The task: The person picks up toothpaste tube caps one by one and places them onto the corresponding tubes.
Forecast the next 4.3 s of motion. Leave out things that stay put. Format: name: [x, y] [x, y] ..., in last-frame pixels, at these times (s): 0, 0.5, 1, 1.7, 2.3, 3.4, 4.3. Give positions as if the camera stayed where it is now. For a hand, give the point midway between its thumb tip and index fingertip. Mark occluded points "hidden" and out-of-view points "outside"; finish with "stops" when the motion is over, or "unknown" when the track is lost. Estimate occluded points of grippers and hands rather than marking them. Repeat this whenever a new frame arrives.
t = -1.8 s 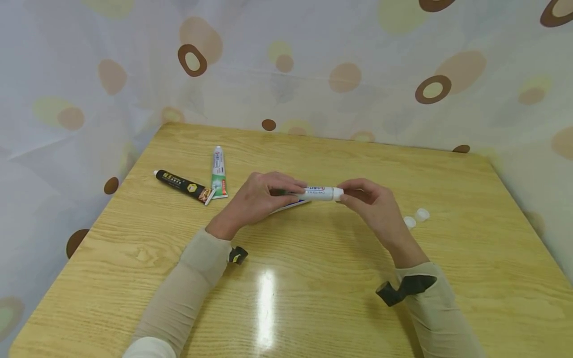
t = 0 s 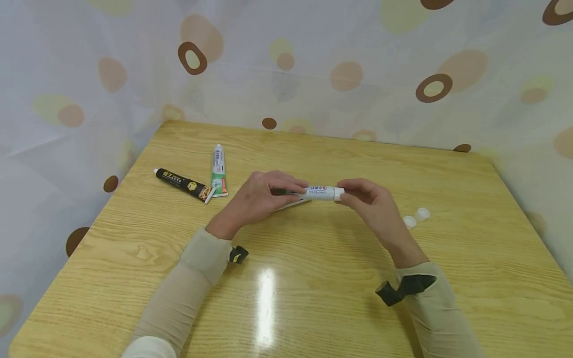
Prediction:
white toothpaste cap: [339, 194] [339, 194] [339, 194] [339, 194] [339, 193] [341, 194] [329, 184]
right hand: [344, 190] [344, 191] [344, 189] [342, 192] [344, 189] [345, 190] [365, 187]

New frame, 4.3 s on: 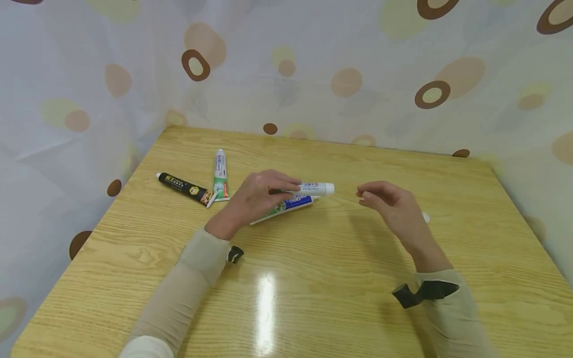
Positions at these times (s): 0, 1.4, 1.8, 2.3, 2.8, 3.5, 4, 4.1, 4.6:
white and green toothpaste tube: [300, 189] [274, 174] [272, 180] [271, 188] [267, 191] stops
white toothpaste cap: [329, 188] [295, 165] [294, 172] stops
left hand: [302, 195] [284, 181] [283, 183] [281, 188] [275, 179] [243, 167] [237, 175] [237, 173] [242, 171]
right hand: [364, 192] [408, 213] [406, 217] [406, 218] [403, 221] [404, 215] [404, 212] stops

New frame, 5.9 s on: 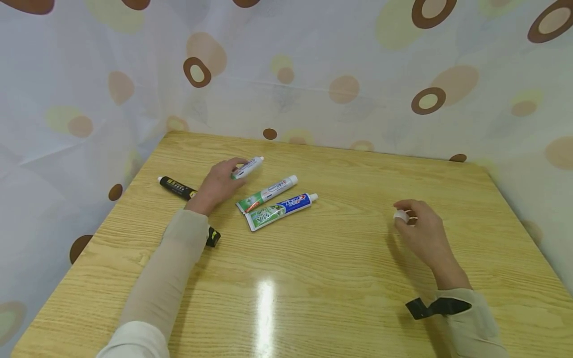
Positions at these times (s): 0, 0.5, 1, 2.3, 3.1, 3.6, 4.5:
white and green toothpaste tube: [238, 174] [245, 170] [252, 168] [272, 176] [287, 185] [292, 190] [297, 195]
white toothpaste cap: [401, 215] [398, 212] [395, 209] [381, 204] [366, 198] [350, 194] [337, 195]
left hand: [256, 171] [261, 169] [266, 169] [283, 178] [293, 188] [296, 193] [301, 198]
right hand: [398, 210] [396, 208] [393, 203] [380, 201] [367, 194] [352, 191] [341, 192]

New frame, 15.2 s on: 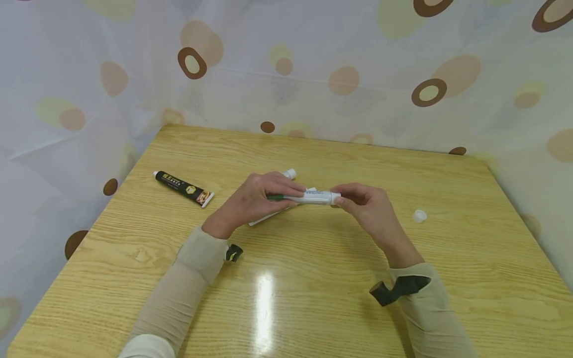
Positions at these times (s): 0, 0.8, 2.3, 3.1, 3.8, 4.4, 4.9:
white and green toothpaste tube: [301, 198] [300, 197] [275, 171] [251, 167] [241, 175] [244, 180] [243, 182]
white toothpaste cap: [291, 173] [291, 173] [300, 163] [272, 155] [260, 164] stops
white toothpaste cap: [336, 199] [334, 198] [301, 163] [272, 155] [260, 164] stops
left hand: [306, 202] [305, 202] [282, 179] [263, 174] [255, 177] [255, 186] [251, 179]
right hand: [338, 194] [335, 194] [394, 196] [417, 203] [417, 211] [413, 210] [412, 211]

